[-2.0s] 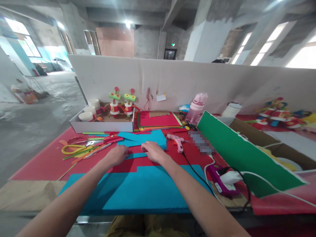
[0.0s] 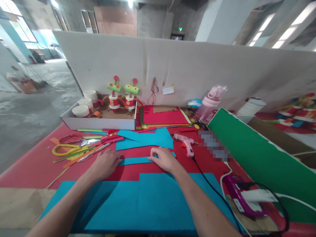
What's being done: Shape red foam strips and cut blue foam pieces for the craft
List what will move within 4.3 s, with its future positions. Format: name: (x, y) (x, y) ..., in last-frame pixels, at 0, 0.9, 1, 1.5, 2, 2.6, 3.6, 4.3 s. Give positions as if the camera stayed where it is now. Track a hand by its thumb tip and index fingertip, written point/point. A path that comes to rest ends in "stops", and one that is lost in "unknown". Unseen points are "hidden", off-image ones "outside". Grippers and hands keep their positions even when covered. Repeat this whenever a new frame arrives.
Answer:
folded blue foam strip: (135, 161) (140, 159) (141, 159) (142, 159) (143, 159) (148, 159) stops
left hand: (120, 158)/(121, 160) (119, 159)/(120, 160) (118, 160)/(120, 160) (117, 160)/(120, 161) (120, 158)/(127, 154) (127, 164)/(143, 160) (124, 161)/(143, 160) (127, 164)/(142, 159)
right hand: (148, 157)/(151, 158) (159, 157)/(162, 157) (161, 157)/(164, 157) (163, 154)/(167, 158) (164, 156)/(166, 156) (173, 148)/(170, 146) (157, 168)/(160, 149) (145, 159)/(140, 149)

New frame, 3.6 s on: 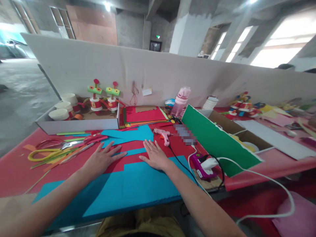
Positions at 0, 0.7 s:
right hand: (139, 157)/(142, 143) (128, 152)/(124, 145)

